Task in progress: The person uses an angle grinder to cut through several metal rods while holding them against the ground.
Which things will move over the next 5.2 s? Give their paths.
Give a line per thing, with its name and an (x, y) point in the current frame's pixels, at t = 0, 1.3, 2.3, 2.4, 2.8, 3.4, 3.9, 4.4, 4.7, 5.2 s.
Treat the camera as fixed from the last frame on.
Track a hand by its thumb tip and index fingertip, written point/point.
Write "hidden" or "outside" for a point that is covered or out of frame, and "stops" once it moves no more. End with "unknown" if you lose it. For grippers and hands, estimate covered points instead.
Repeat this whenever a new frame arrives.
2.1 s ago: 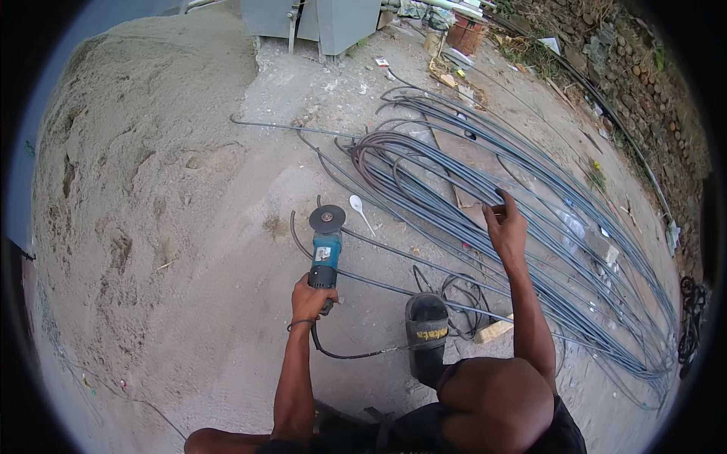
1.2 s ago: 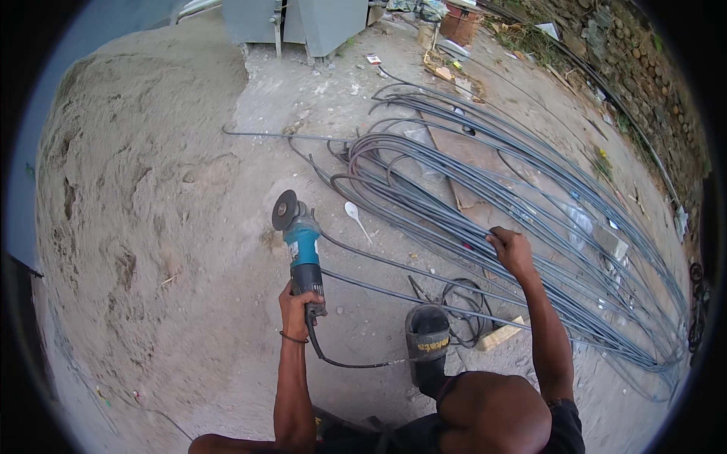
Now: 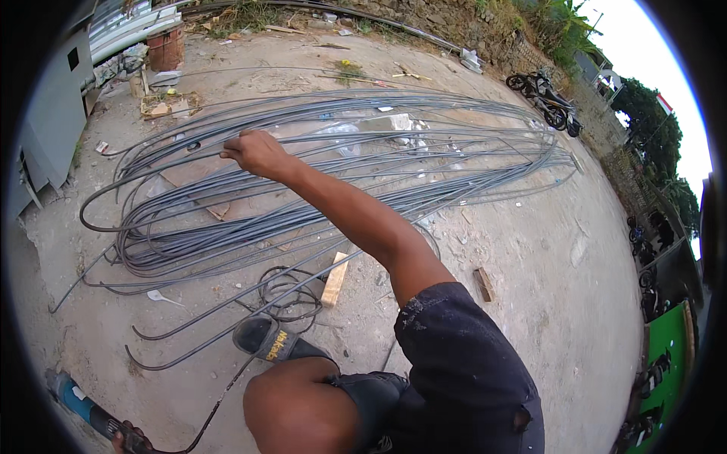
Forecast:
teal angle grinder: (86, 409) (81, 381) (159, 153) (179, 140) (158, 131) (153, 113) (138, 167) (134, 222) stops
long steel rod with hooked end: (233, 152) (270, 287) (180, 295) stops
left hand: (112, 430)/(123, 430) (118, 410)/(115, 399) (204, 185)/(144, 193) (216, 201)/(168, 208) (183, 206)/(165, 212) (199, 165)/(183, 161) (181, 163)/(174, 167) (168, 204)/(167, 211) stops
right hand: (223, 158)/(231, 151) (267, 290)/(275, 280) (168, 176)/(156, 177) (179, 167)/(167, 157) (157, 146)/(155, 152) (146, 128)/(150, 129) (148, 179)/(148, 173) (146, 229)/(143, 220) stops

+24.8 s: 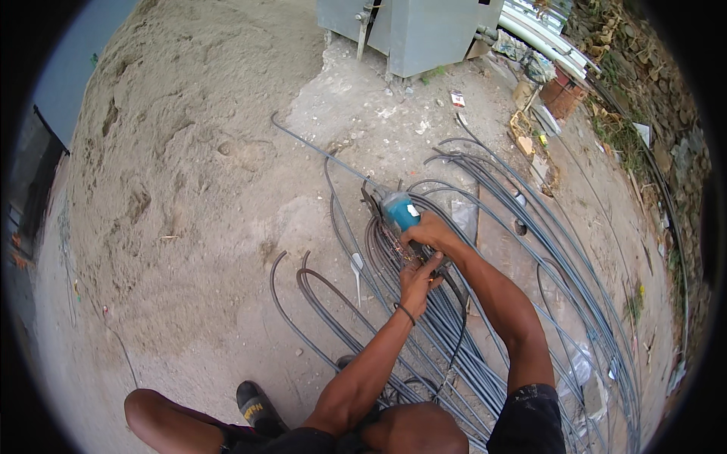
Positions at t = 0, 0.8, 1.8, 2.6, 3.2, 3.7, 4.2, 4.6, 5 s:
teal angle grinder: (404, 217) (405, 216) (402, 212) (398, 213) (423, 200) (477, 219) (471, 236) (468, 240) (488, 244)
long steel rod with hooked end: hidden hidden hidden hidden (411, 240) (413, 247) (371, 281) (367, 286) (413, 250)
left hand: (438, 254)/(436, 256) (438, 253)/(435, 260) (433, 249)/(435, 250) (430, 249)/(431, 246) (421, 255)/(421, 252) (422, 243)/(426, 253) (357, 284)/(373, 292) (356, 287)/(371, 296) (410, 243)/(422, 256)
right hand: (407, 242)/(418, 233) (406, 243)/(419, 235) (403, 237)/(417, 231) (401, 236)/(416, 228) (419, 222)/(425, 216) (473, 239)/(474, 229) (466, 258)/(468, 248) (460, 262)/(463, 253) (480, 265)/(482, 255)

